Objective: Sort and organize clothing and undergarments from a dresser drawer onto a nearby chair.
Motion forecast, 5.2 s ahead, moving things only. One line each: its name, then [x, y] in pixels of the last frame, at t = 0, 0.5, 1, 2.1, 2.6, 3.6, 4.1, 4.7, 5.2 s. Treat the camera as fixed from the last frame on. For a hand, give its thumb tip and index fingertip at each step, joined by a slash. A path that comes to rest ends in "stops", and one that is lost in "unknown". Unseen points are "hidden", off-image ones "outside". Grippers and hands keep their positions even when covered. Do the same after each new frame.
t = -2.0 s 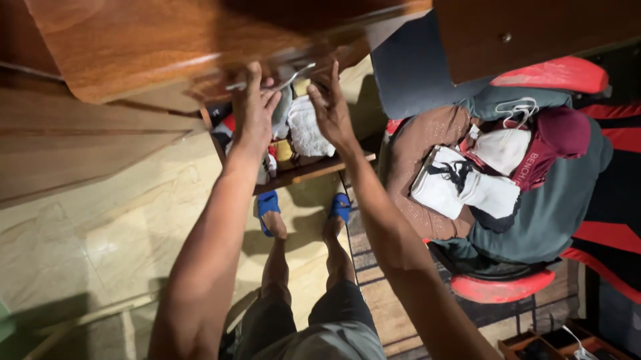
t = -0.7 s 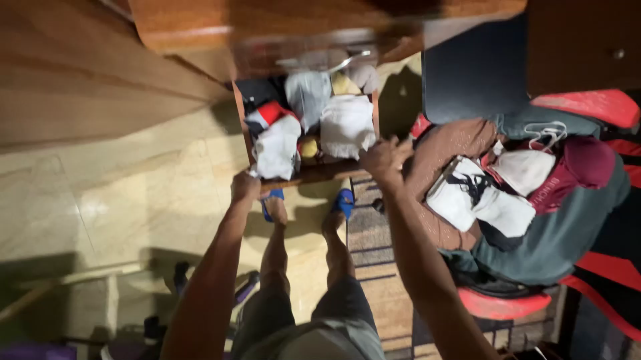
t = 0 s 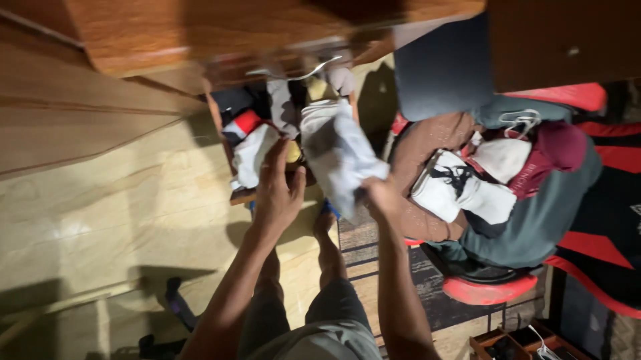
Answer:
translucent plastic bag with label: [353, 165] [433, 56] [438, 68] stops
stack of white socks: [320, 125] [320, 125] [310, 126] [457, 204] [468, 201] [481, 189] stops
white, red and black sock bundle: [250, 145] [250, 145] [250, 145] [250, 145] [250, 145] [250, 145] [250, 145] [247, 149] [365, 178]
left hand: [303, 171]/[287, 141] [342, 163]/[334, 131] [262, 178]/[253, 155] [416, 229]/[416, 207] [462, 248]/[463, 223] [404, 221]/[402, 196] [259, 191]/[256, 169] [223, 193]/[214, 173] [329, 190]/[309, 167]
right hand: [366, 180]/[370, 162] [450, 91]/[460, 81] [306, 140]/[336, 119] [448, 216]/[464, 208] [454, 214]/[467, 204] [473, 212]/[496, 201] [308, 149]/[316, 133] [241, 164]/[243, 155] [361, 192]/[359, 177]

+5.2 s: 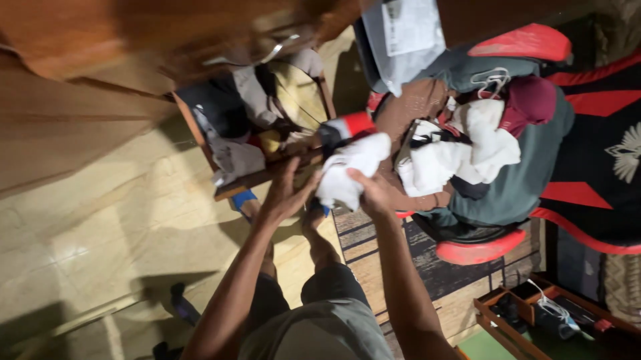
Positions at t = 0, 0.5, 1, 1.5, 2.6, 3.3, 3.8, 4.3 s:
white, red and black sock bundle: [351, 160] [500, 151] [531, 159] [523, 174] stops
black sock bundle: [218, 105] [218, 105] [218, 105] [218, 105] [198, 98] [199, 115] [266, 161] [393, 164]
left hand: [315, 175]/[293, 156] [419, 185]/[406, 153] [491, 200]/[487, 171] [411, 187]/[405, 160] [170, 192]/[159, 167] [184, 185]/[172, 160] [255, 164]/[248, 158] [395, 177]/[379, 159]
right hand: [347, 173]/[344, 159] [495, 160]/[505, 150] [500, 173]/[521, 167] [465, 180]/[475, 170] [205, 107]/[219, 104] [208, 119]/[221, 117] [290, 174]/[285, 161] [395, 190]/[396, 175]

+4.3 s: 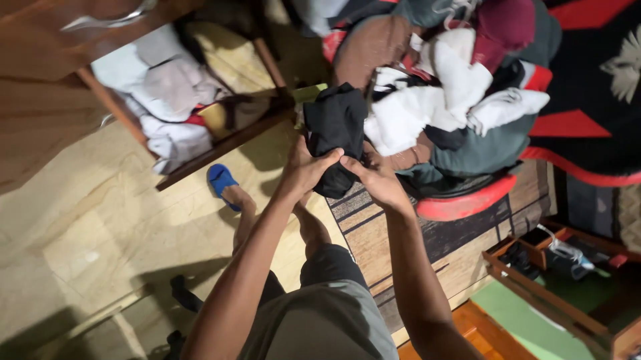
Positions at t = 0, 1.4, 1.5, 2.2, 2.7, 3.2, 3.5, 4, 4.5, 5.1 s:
black sock bundle: [335, 135] [398, 71] stops
grey-topped sock stack: [180, 82] [180, 82] [180, 82] [180, 82] [180, 82] [186, 89] [200, 83] [214, 87] [188, 80] [193, 98]
left hand: [339, 149]/[324, 131] [374, 121]/[375, 107] [358, 132]/[357, 114] [189, 146]/[176, 128] [165, 141]/[154, 121] [164, 133]/[151, 112] [163, 132]/[151, 108] [165, 132]/[155, 111] [169, 134]/[162, 112] [173, 118]/[172, 114]
right hand: [340, 165]/[343, 146] [407, 136]/[430, 121] [408, 137]/[432, 121] [259, 125]/[261, 106] [190, 88]/[197, 64] [186, 83]/[203, 72] [210, 59]/[203, 54] [205, 92]/[213, 78] [197, 77]/[187, 76] [199, 113]/[216, 105]

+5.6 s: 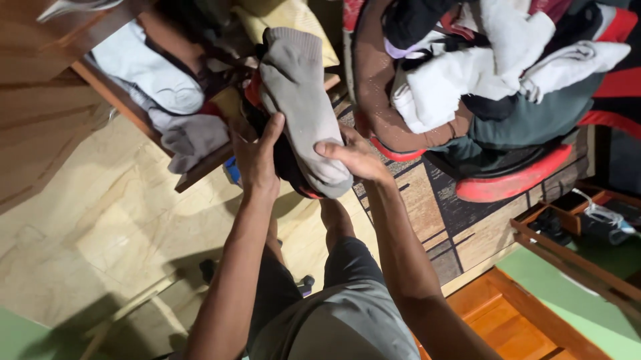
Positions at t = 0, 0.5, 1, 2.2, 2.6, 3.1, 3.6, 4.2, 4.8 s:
grey-topped sock stack: [301, 112] [441, 163] [509, 183] outside outside stops
pale blue sock stack: [148, 70] [148, 70] [148, 70] [148, 70] [148, 70] [148, 70] [148, 70] [170, 67] [165, 74]
left hand: [274, 118]/[255, 107] [425, 194]/[398, 141] [464, 198]/[457, 148] [418, 80]/[416, 38] [433, 76]/[436, 33] [393, 118]/[385, 79] [235, 159]/[207, 127] [173, 178]/[152, 148] [176, 182]/[153, 149]
right hand: [322, 147]/[324, 125] [419, 209]/[408, 170] [467, 195]/[456, 169] outside/[518, 6] [479, 78]/[494, 70] [420, 122]/[417, 112] [284, 110]/[283, 94] [214, 96]/[227, 84] [167, 87]/[190, 67]

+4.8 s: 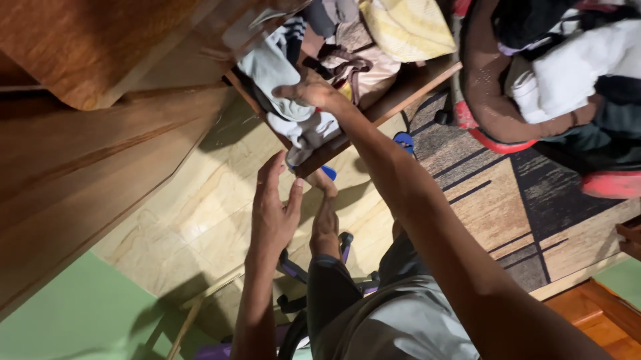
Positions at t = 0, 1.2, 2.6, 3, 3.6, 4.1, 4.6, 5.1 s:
pale blue sock stack: [275, 75] outside outside stops
yellow patterned cloth: [409, 28] [409, 28] [409, 28] outside outside [295, 127] [284, 140] [359, 107]
beige folded cloth: [340, 10] [340, 10] [340, 10] [340, 10] [340, 10] outside [316, 65] [474, 89]
left hand: [301, 181]/[282, 150] outside/[613, 81] [351, 163]/[344, 137] [281, 166]/[271, 142] [276, 164]/[262, 135] [278, 164]/[273, 181] [266, 171]/[262, 161] [365, 149]/[358, 159]
right hand: [278, 88]/[295, 66] outside [408, 40]/outside [352, 57]/outside [394, 9]/outside [307, 40]/outside [313, 107]/[317, 83] [529, 131]/[516, 126]

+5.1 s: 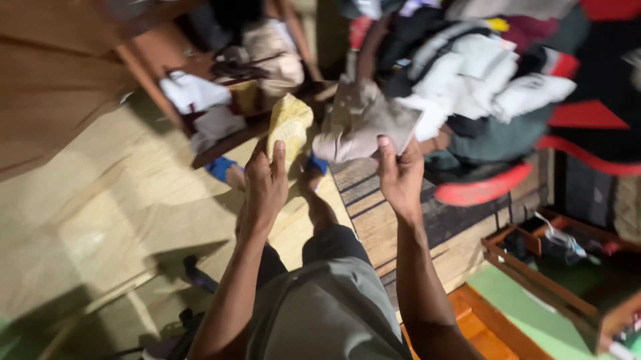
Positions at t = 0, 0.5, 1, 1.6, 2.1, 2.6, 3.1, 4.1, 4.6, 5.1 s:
yellow patterned cloth: [289, 128] [396, 133] [427, 121] stops
beige folded cloth: [366, 122] [471, 179] [631, 116] [486, 107] stops
dark grey folded garment: [215, 22] [215, 22] [215, 22] [215, 22] [215, 22] [215, 22] [184, 49] [447, 159] [629, 129] [602, 98]
left hand: [285, 150]/[280, 160] [417, 154]/[407, 153] [414, 150]/[389, 121] [343, 195]/[319, 155] [165, 272]/[123, 243] [112, 227]/[92, 204] [148, 185]/[129, 164] [388, 241]/[392, 207] [553, 256]/[563, 226] [489, 217]/[499, 179]
right hand: [385, 144]/[381, 142] [517, 186]/[505, 176] outside [380, 159]/[389, 131] [287, 154]/[289, 134] [179, 81]/[190, 35] [166, 57]/[170, 44] [442, 195]/[471, 170] [608, 160]/outside [483, 173]/[509, 154]

